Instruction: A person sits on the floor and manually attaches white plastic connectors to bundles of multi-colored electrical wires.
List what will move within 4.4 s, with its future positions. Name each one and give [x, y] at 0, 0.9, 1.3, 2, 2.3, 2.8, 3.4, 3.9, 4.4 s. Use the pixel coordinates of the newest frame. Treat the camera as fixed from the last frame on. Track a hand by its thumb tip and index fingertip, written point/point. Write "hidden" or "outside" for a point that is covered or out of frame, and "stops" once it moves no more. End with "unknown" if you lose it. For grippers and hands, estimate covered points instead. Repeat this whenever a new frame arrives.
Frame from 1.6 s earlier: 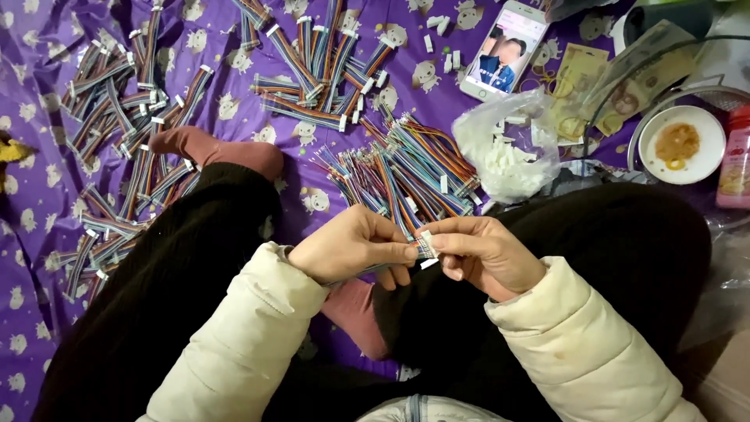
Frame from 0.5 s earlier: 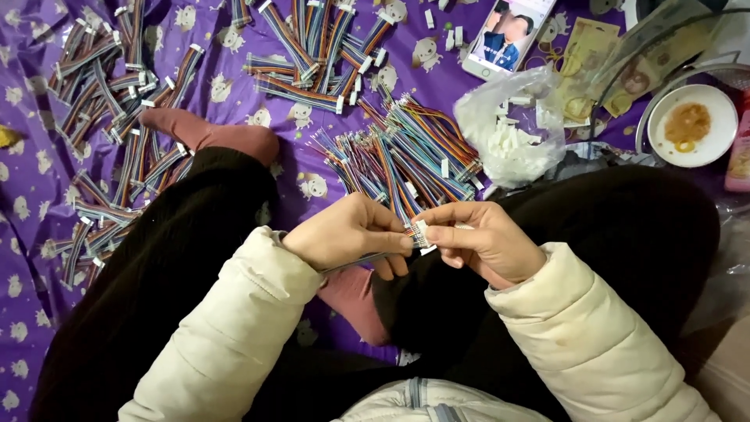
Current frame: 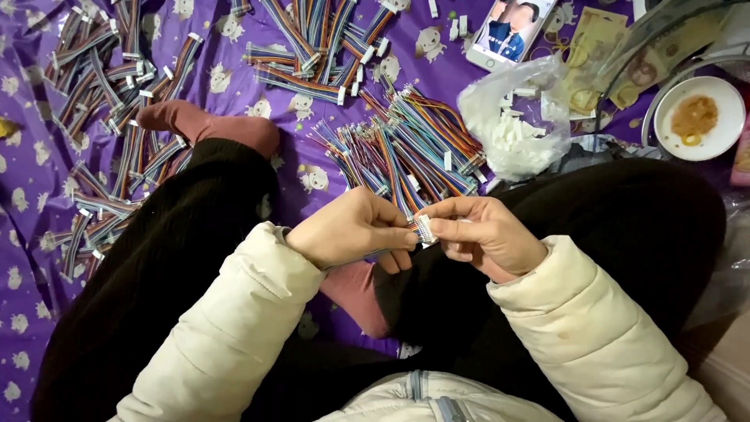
multi-colored ribbon wire bundle: [369, 250] [370, 249] [369, 251] [381, 236] [390, 236] [342, 81] [328, 47] stops
white plastic connector: [425, 229] [420, 231] [418, 236] [424, 221] [426, 225] [386, 129] outside stops
left hand: [410, 239]/[410, 249] [401, 242]/[404, 258] [401, 246]/[403, 258] [412, 234]/[407, 249] [394, 219]/[397, 229] [345, 102]/[346, 70] [449, 158]/[458, 150] [443, 150]/[453, 148] [406, 186]/[406, 181]
right hand: [432, 227]/[424, 217] [418, 232]/[417, 225] [416, 237]/[416, 230] [422, 219]/[421, 213] [423, 222]/[422, 217] [420, 227]/[414, 235] [460, 193]/[438, 197] [455, 194]/[439, 200] [443, 214]/[424, 219]

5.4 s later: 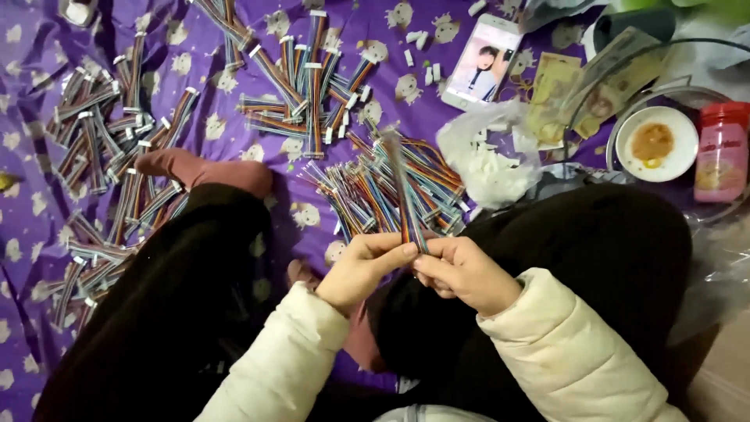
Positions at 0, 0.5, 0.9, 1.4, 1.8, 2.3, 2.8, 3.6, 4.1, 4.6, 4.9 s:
multi-colored ribbon wire bundle: [404, 197] [370, 229] [366, 241] [379, 303] [377, 307] [368, 302] [342, 290] [347, 300] [342, 297] stops
white plastic connector: hidden hidden hidden hidden hidden hidden [402, 248] [387, 257] [394, 272] stops
left hand: [411, 246]/[420, 243] [334, 191]/[352, 187] [334, 192]/[354, 189] [417, 260]/[419, 271] [416, 262]/[415, 277] [410, 260]/[410, 270] [382, 258]/[391, 264] [385, 280]/[392, 279] [377, 290]/[381, 298] stops
right hand: [412, 257]/[422, 275] [394, 281]/[393, 297] [396, 304]/[414, 319] [407, 235]/[419, 266] [414, 235]/[426, 262] [405, 239]/[401, 246] [407, 250]/[391, 232] [401, 264]/[389, 250] [406, 275]/[395, 265] stops

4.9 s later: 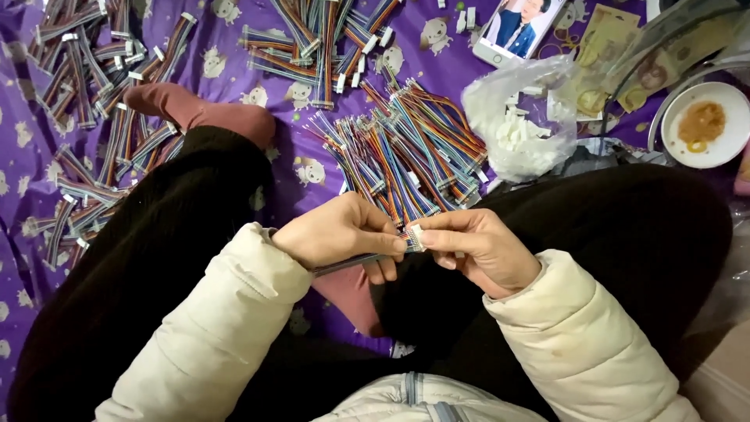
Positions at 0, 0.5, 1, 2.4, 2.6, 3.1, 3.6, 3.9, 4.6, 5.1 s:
multi-colored ribbon wire bundle: [357, 259] [359, 258] [365, 252] [292, 35] stops
white plastic connector: [416, 237] [418, 241] [416, 236] outside stops
multi-colored ribbon wire bundle: hidden hidden hidden hidden hidden [425, 175] [411, 153] [400, 165] [389, 256] [396, 270]
left hand: [400, 249]/[400, 261] [401, 252]/[399, 265] [396, 248]/[401, 260] [443, 163]/[451, 161] [431, 155]/[439, 160] [434, 183]/[444, 191] [431, 205]/[447, 200] [390, 132]/[409, 147] [425, 191]/[421, 203] [448, 226]/[446, 236]
right hand: [426, 242]/[417, 225] [421, 242]/[415, 231] [419, 237]/[417, 228] [526, 166]/[509, 162] [495, 173]/[482, 164] [439, 203]/[444, 221] [427, 221]/[430, 250] [414, 227]/[435, 260] [446, 199]/[450, 225] [450, 189]/[465, 228]

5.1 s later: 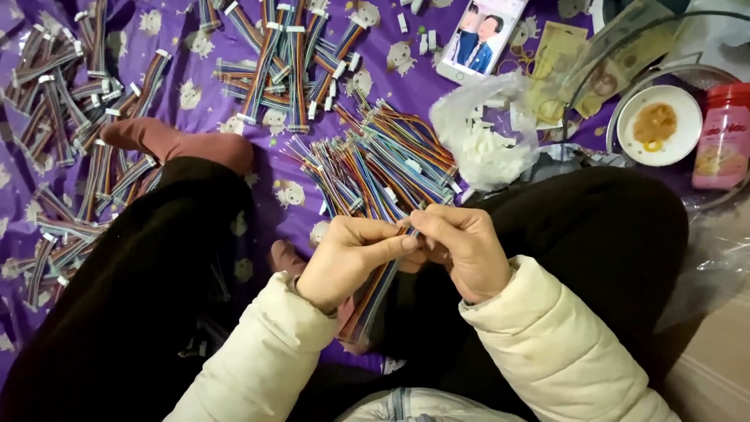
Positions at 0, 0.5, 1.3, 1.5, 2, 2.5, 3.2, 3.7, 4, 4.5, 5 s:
multi-colored ribbon wire bundle: [375, 290] [379, 289] [358, 278] [357, 280] [351, 273] [349, 276] [344, 273] [341, 278] stops
white plastic connector: hidden hidden [407, 226] [404, 231] [402, 246] [400, 240] [401, 251] [402, 256] [400, 256] stops
left hand: [420, 244]/[419, 254] [418, 241]/[420, 252] [393, 248]/[402, 259] [390, 250]/[404, 256] [389, 254]/[395, 267] [394, 258]/[397, 267] [383, 267]/[385, 276] stops
right hand: [421, 208]/[438, 244] [415, 207]/[439, 242] [414, 228]/[396, 217] [415, 222]/[394, 226] [402, 251]/[392, 255] [414, 237]/[408, 225] [415, 253]/[402, 239] [412, 254]/[399, 240] [406, 255]/[398, 242] [404, 258]/[400, 247] [399, 259]/[396, 247]

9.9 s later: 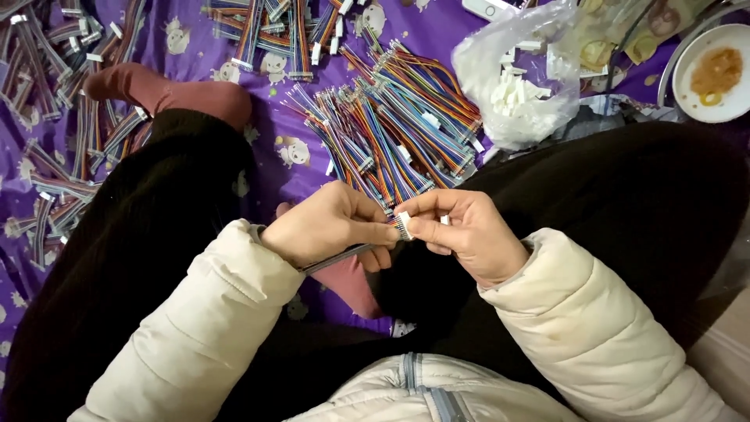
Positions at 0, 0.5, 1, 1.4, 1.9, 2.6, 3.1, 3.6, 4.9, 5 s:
multi-colored ribbon wire bundle: [350, 251] [352, 250] [362, 241] [363, 241] [367, 238] [367, 225] [359, 180] [252, 17] stops
white plastic connector: [404, 224] [406, 221] [409, 215] [408, 215] [409, 214] [411, 211] [350, 103] outside stops
left hand: [389, 236]/[389, 250] [392, 230]/[397, 248] [390, 222]/[387, 247] [392, 221]/[387, 246] [384, 223]/[391, 246] [385, 222]/[379, 244] [368, 185]/[372, 195] [402, 199]/[407, 192] [351, 114]/[347, 162] [352, 115]/[368, 144]
right hand: [408, 228]/[405, 212] [407, 225]/[404, 212] [411, 215]/[404, 201] [413, 214]/[406, 201] [410, 216]/[405, 201] [411, 212]/[407, 200] [417, 193]/[415, 175] [479, 144]/[468, 141] [399, 226]/[408, 230] [396, 227]/[406, 230]

